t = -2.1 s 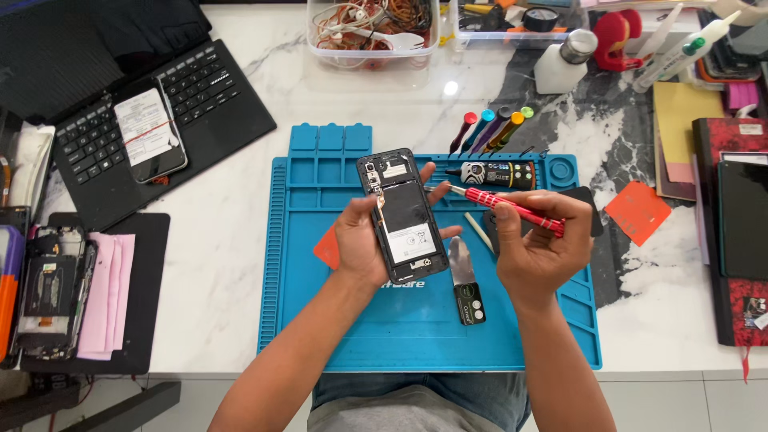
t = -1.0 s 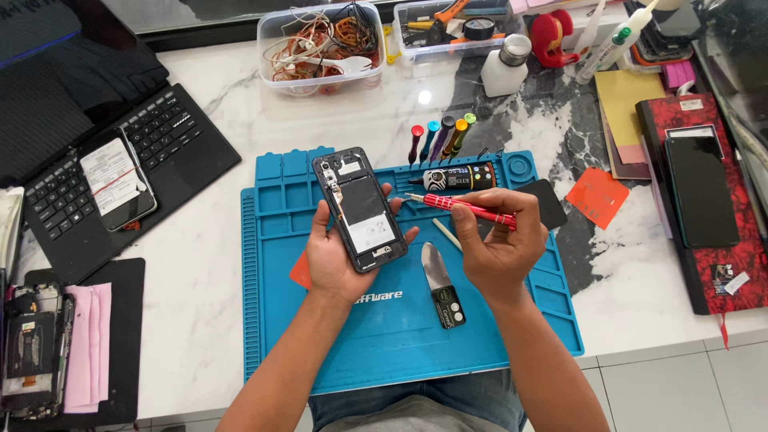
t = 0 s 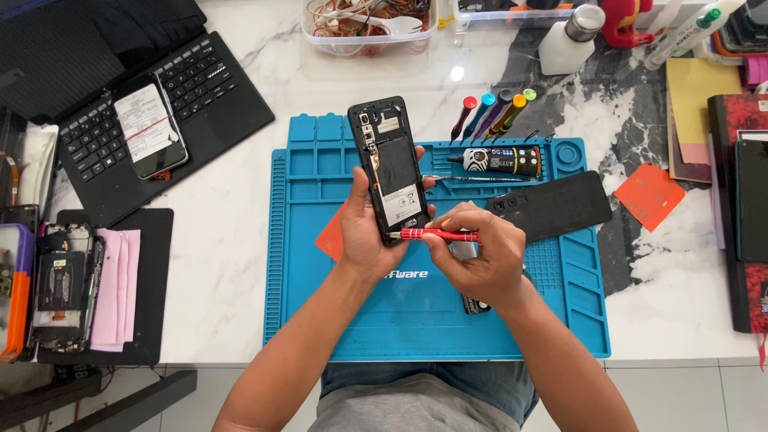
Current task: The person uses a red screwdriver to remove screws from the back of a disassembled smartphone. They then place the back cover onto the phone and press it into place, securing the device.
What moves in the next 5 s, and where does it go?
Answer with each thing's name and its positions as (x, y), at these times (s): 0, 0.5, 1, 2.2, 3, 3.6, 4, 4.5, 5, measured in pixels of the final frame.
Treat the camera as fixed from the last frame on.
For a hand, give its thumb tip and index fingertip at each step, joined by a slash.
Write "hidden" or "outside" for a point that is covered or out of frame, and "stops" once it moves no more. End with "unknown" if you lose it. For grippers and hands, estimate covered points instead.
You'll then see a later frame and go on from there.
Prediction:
black smartphone with exposed battery: (390, 169) (375, 169) (374, 169) (376, 177) (377, 182) (370, 182) (375, 177) (398, 193) (406, 199)
red screwdriver with silver rings: (444, 235) (437, 232) (440, 232) (445, 225) (443, 229) (435, 232) (448, 224) (479, 185) (473, 190)
left hand: (355, 166)/(406, 146) (345, 170)/(385, 144) (349, 176)/(382, 145) (350, 182)/(381, 150) (350, 184)/(391, 159) (338, 189)/(391, 161) (372, 182)/(397, 158) (406, 217)/(422, 178) (413, 219)/(436, 186)
right hand: (423, 232)/(441, 228) (425, 234)/(444, 227) (422, 230)/(430, 233) (432, 224)/(444, 217) (436, 231)/(445, 226) (424, 242)/(431, 223) (436, 237)/(454, 210) (471, 187)/(489, 175) (464, 191)/(476, 180)

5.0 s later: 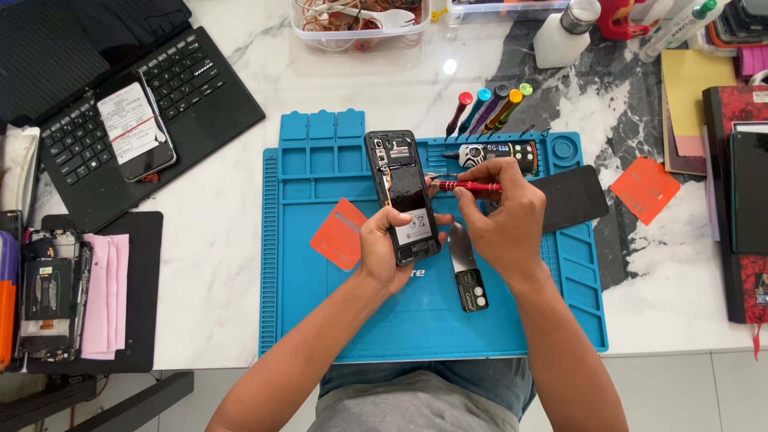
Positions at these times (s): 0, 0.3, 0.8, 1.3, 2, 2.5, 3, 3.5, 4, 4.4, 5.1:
black smartphone with exposed battery: (402, 196) (396, 197) (389, 193) (383, 193) (385, 191) (384, 191) (381, 190) (374, 183) (387, 189) (404, 200) (393, 192)
red screwdriver with silver rings: (470, 186) (478, 210) (457, 225) (449, 234) (446, 228) (447, 230) (447, 232) (446, 228) (478, 191) (470, 187) (458, 223)
left hand: (410, 217)/(432, 182) (397, 206)/(424, 177) (385, 200)/(416, 171) (385, 199)/(411, 168) (386, 196)/(407, 166) (387, 197)/(407, 167) (385, 196)/(405, 163) (378, 193)/(399, 157) (390, 199)/(412, 171) (406, 211)/(431, 182) (390, 205)/(418, 171)
right hand: (461, 188)/(473, 176) (458, 212)/(481, 199) (445, 231)/(458, 213) (430, 239)/(439, 232) (430, 241)/(447, 212) (440, 242)/(435, 212) (436, 241)/(436, 217) (443, 238)/(446, 218) (470, 202)/(489, 187) (466, 192)/(477, 178) (451, 230)/(466, 217)

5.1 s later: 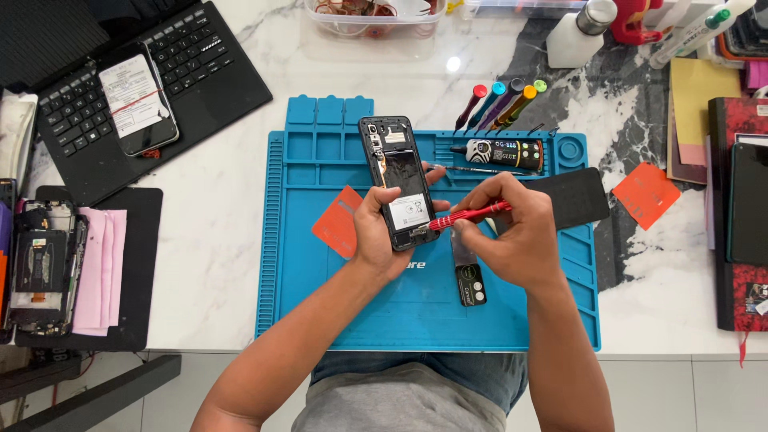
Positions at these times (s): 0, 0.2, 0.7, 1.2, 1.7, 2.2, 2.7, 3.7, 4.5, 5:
right hand: (457, 221)/(474, 209) (457, 220)/(474, 208) (454, 217)/(471, 208) (453, 218)/(468, 210) (445, 209)/(464, 217) (439, 223)/(444, 222) (446, 218)/(467, 214) (452, 211)/(469, 207) (448, 217)/(468, 198) (454, 221)/(458, 206)

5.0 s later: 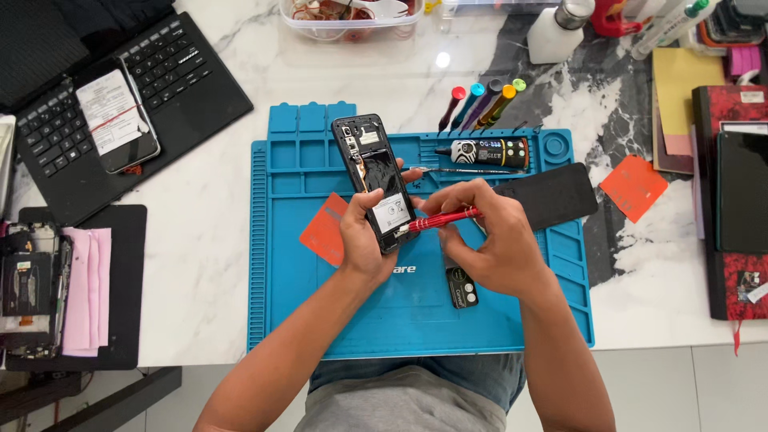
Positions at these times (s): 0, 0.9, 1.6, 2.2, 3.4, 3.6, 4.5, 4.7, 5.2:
black smartphone with exposed battery: (376, 182) (392, 192) (379, 186) (378, 181) (373, 180) (373, 179) (373, 179) (373, 181) (395, 187)
red screwdriver with silver rings: (440, 220) (463, 180) (463, 210) (451, 215) (448, 216) (445, 213) (450, 212) (453, 210) (463, 181)
left hand: (379, 195)/(400, 160) (391, 200)/(419, 173) (372, 198)/(407, 162) (381, 205)/(405, 157) (376, 201)/(398, 154) (376, 201)/(399, 155) (377, 200)/(400, 156) (377, 202)/(400, 157) (393, 202)/(425, 171)
right hand: (438, 226)/(441, 211) (454, 184)/(472, 169) (459, 212)/(470, 203) (446, 213)/(457, 210) (439, 212)/(457, 209) (438, 219)/(443, 201) (443, 217)/(452, 213) (447, 217)/(455, 200) (451, 179)/(464, 172)

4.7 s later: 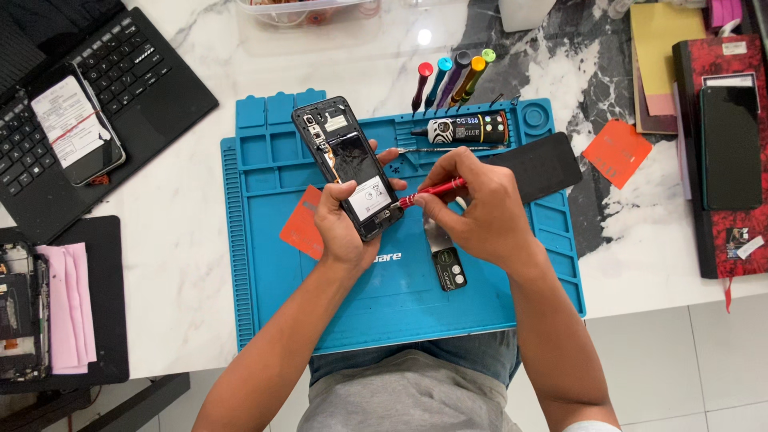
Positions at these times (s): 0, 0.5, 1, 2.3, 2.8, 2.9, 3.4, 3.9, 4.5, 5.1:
black smartphone with exposed battery: (348, 168) (372, 173) (358, 167) (344, 160) stops
red screwdriver with silver rings: (430, 192) (439, 160) (456, 180) (438, 187) (429, 187) (429, 192) (430, 184) (429, 183) (433, 188) (430, 189)
left hand: (353, 190)/(374, 141) (370, 188)/(402, 154) (350, 182)/(390, 142) (343, 185)/(373, 135) (354, 190)/(373, 139) stops
right hand: (424, 200)/(430, 182) (427, 159)/(440, 151) (440, 175)/(464, 171) (426, 190)/(438, 183) (420, 199)/(421, 172) (419, 188)/(432, 185) (414, 186)/(440, 162) (417, 192)/(428, 165) (423, 188)/(437, 178) (428, 198)/(423, 179)

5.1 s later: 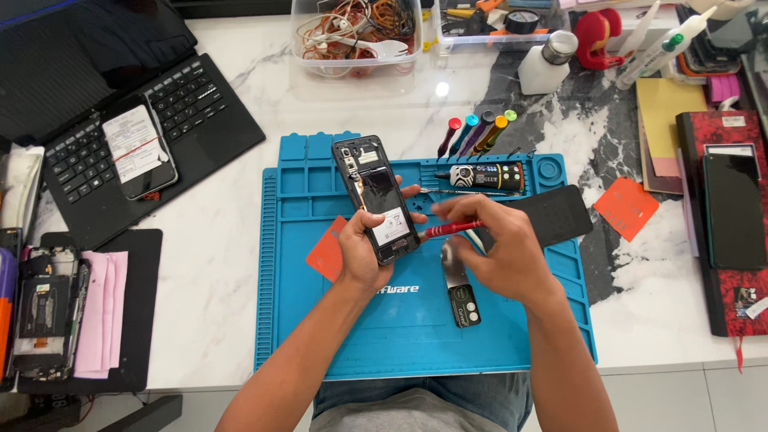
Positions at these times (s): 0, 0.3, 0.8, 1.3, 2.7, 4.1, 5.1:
black smartphone with exposed battery: (376, 199) (376, 200) (376, 198) (375, 199) (368, 197) (364, 193) (398, 208)
red screwdriver with silver rings: (452, 228) (452, 226) (470, 219) (467, 222) (450, 231) (454, 227) (456, 208)
left hand: (380, 223)/(397, 176) (383, 223)/(399, 177) (380, 222)/(400, 175) (378, 222)/(399, 178) (375, 223)/(390, 176) (375, 220)/(386, 171) (398, 225)/(429, 198)
right hand: (450, 236)/(447, 218) (451, 236)/(449, 216) (453, 221)/(466, 209) (452, 223)/(466, 212) (451, 235)/(449, 223) (451, 227)/(456, 223) (451, 210)/(460, 203)

